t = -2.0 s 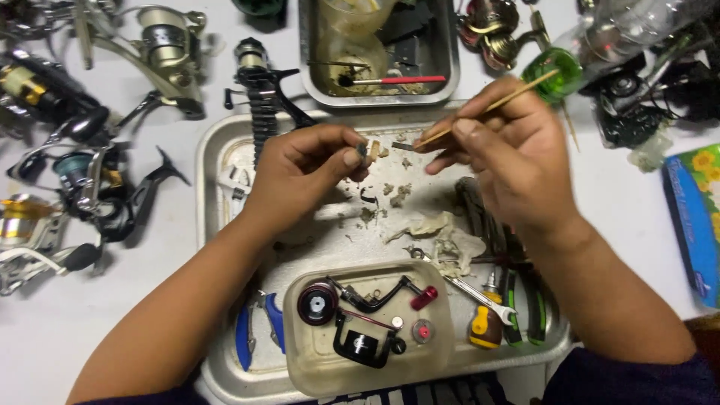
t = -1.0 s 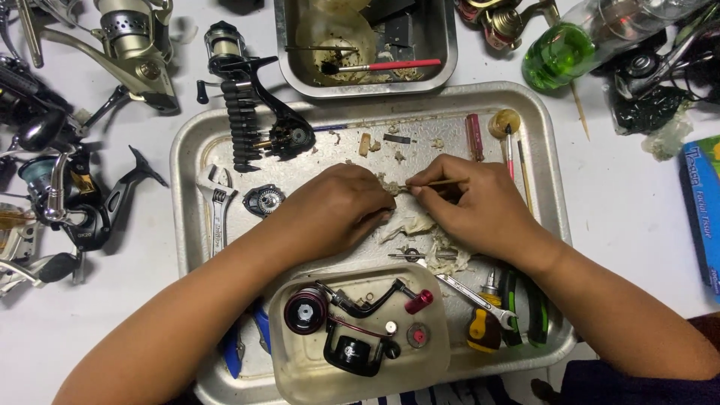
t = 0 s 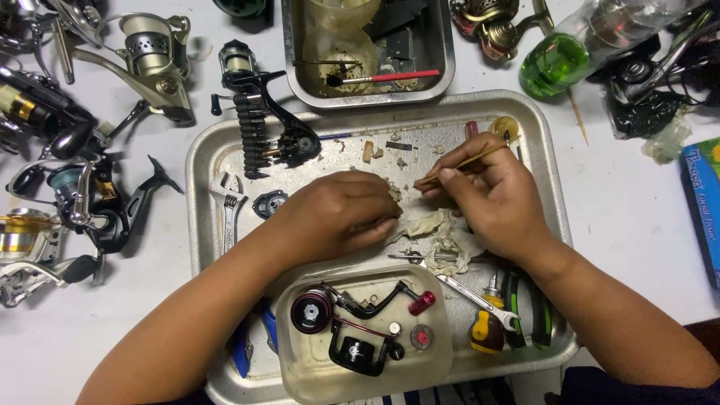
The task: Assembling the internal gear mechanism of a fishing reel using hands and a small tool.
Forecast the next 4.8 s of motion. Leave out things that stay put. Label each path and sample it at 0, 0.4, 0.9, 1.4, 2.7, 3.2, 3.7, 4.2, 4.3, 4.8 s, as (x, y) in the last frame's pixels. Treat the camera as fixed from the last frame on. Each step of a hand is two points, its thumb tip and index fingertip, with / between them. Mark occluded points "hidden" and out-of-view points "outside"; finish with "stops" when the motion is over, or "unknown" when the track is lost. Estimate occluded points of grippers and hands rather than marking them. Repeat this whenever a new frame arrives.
thin wooden stick: (464, 162) (453, 167) (438, 174) (423, 181) hidden hidden hidden hidden hidden hidden
small gray metal reel part: (393, 204) (387, 206) (374, 188) (343, 145) (357, 167) (361, 175) (358, 172) (357, 171) (357, 169) (355, 161)
tiny tissue scrap: hidden hidden (405, 169) hidden (361, 166) (358, 171) hidden hidden hidden hidden
left hand: (393, 226)/(400, 219) (381, 215)/(387, 203) (371, 197)/(375, 184) (338, 151)/(337, 144) (350, 174)/(359, 162) (358, 181)/(364, 168) (357, 179)/(363, 169) (355, 178)/(364, 163) (353, 174)/(369, 152) (350, 166)/(364, 155)
right hand: (444, 177)/(446, 167) (445, 179)/(452, 120) (414, 170)/(408, 165) (506, 105)/(485, 59) (371, 177)/(364, 165) (366, 174)/(364, 169) (362, 182)/(362, 177) (362, 185)/(362, 180) (365, 178)/(362, 179) (362, 172)/(362, 170)

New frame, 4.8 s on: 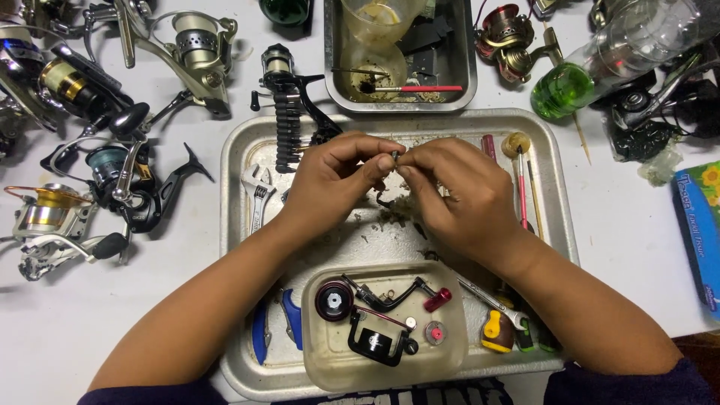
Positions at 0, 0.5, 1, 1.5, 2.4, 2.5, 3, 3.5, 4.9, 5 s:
small gray metal reel part: (395, 156) (392, 157) (391, 155) (391, 158) (403, 169) (404, 171) (402, 165) (402, 165) (391, 149) (394, 152)
left hand: (390, 160)/(400, 153) (389, 159)/(394, 151) (382, 157)/(387, 146) (381, 155)/(387, 144) (393, 174)/(404, 176) (398, 180)/(401, 175) (394, 169)/(402, 158) (398, 174)/(402, 151) (381, 160)/(387, 138) (386, 165)/(392, 141)
right hand: (402, 166)/(402, 164) (402, 165)/(402, 162) (403, 160)/(397, 159) (417, 161)/(409, 156) (417, 168)/(408, 176) (411, 168)/(405, 171) (417, 152)/(414, 149) (407, 166)/(410, 151) (406, 156)/(411, 139) (405, 152)/(407, 139)

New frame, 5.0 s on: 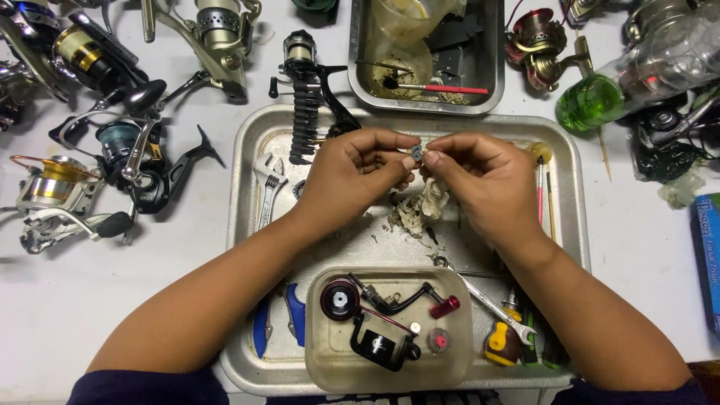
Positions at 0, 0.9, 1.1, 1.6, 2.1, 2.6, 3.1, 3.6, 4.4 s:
small gray metal reel part: (416, 152) (413, 162) (418, 168) (420, 173) (432, 173) (430, 169) (428, 166) (427, 163) (421, 159)
tiny tissue scrap: (425, 153) (426, 166) (424, 169) hidden hidden hidden hidden hidden (442, 152)
left hand: (406, 165)/(415, 141) (410, 162)/(416, 149) (410, 174)/(416, 160) (411, 177)/(407, 173) (422, 174)/(425, 144) (413, 177)/(428, 169) (410, 171)/(422, 164) (415, 171)/(419, 159) (413, 160)/(414, 152)
right hand: (427, 153)/(430, 139) (434, 167)/(432, 160) (429, 172)/(429, 164) (431, 183)/(426, 180) (441, 172)/(441, 169) (430, 178)/(431, 170) (428, 178)/(428, 172) (432, 171)/(434, 157) (448, 152)/(452, 141)

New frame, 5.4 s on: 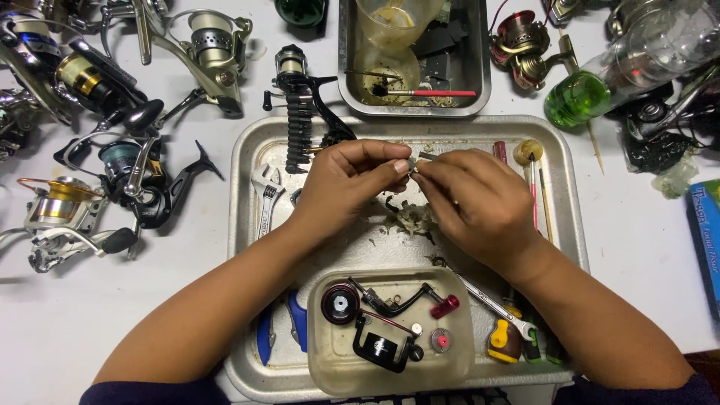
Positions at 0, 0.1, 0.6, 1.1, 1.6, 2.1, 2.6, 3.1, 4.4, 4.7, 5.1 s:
small gray metal reel part: (412, 164) (411, 164) (412, 161) (421, 170) (421, 179) (418, 173) (415, 168) (414, 177) (415, 179) (414, 173) (411, 180)
tiny tissue scrap: hidden hidden (416, 172) hidden hidden hidden (426, 172) hidden (426, 160) (423, 167) (416, 175)
left hand: (406, 167)/(405, 152) (406, 171)/(405, 156) (408, 166)/(411, 149) (414, 177)/(415, 162) (414, 181)/(421, 171) (407, 185)/(419, 176) (407, 175)/(410, 162) (408, 183)/(409, 148) (413, 189)/(413, 161) (411, 182)/(403, 147) (409, 191)/(409, 146)

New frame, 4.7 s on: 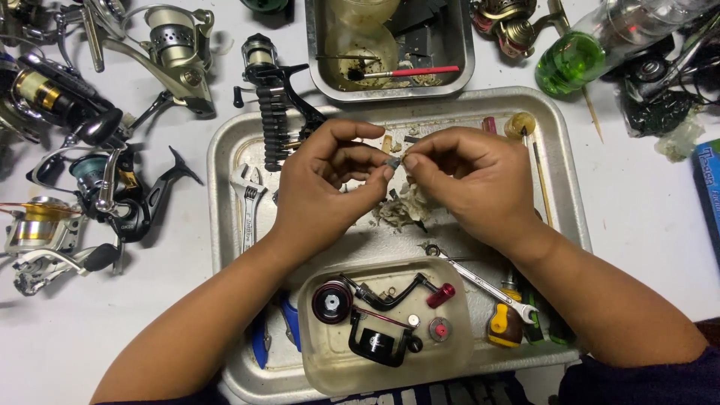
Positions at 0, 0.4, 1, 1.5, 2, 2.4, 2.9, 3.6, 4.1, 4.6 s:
small gray metal reel part: (394, 163) (391, 171) (392, 166) (394, 169) (395, 165) (398, 160) (393, 150) (391, 146) (423, 142) (418, 146)
crumpled stained tissue: (407, 207) (407, 207) (407, 207) (407, 207) (407, 207) (407, 207) (407, 207) (407, 207) (408, 195) (393, 198)
left hand: (391, 173)/(379, 136) (390, 183)/(386, 135) (392, 178)/(377, 112) (393, 181)/(365, 135) (392, 169)/(386, 139) (395, 166)/(395, 151) (388, 161)/(389, 135) (380, 148)/(395, 140) (407, 180)/(417, 169) (396, 171)/(394, 175)
right hand: (410, 161)/(410, 157) (400, 166)/(402, 164) (401, 168)/(400, 163) (405, 172)/(399, 160) (400, 167)/(397, 146) (403, 163)/(401, 140) (405, 160)/(401, 131) (417, 155)/(416, 138) (412, 152)/(412, 132) (412, 145)/(401, 140)

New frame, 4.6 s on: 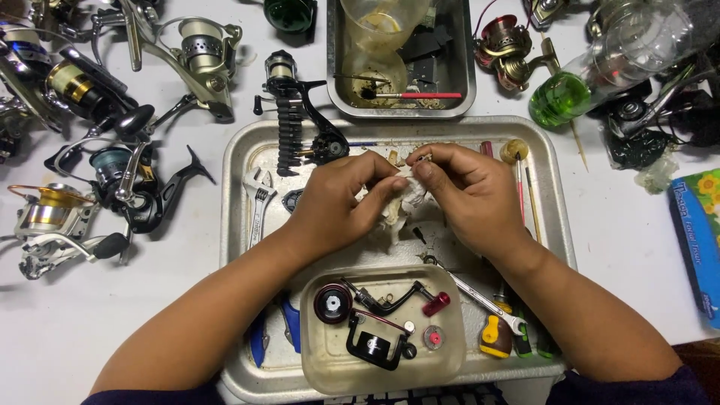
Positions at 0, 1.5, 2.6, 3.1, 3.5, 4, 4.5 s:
crumpled stained tissue: (402, 202) (409, 179) (396, 189) (398, 185) (403, 181) (398, 173) (396, 171)
left hand: (403, 180)/(401, 184) (406, 188)/(414, 172) (395, 179)/(397, 184) (396, 175)/(398, 180) (396, 173)/(398, 167) (396, 171)/(394, 171) (389, 161)/(387, 160)
right hand: (419, 158)/(409, 153) (416, 186)/(416, 160) (410, 181)/(401, 166) (405, 177)/(402, 166) (411, 173)/(412, 185) (401, 189)/(410, 194) (409, 183)/(403, 188)

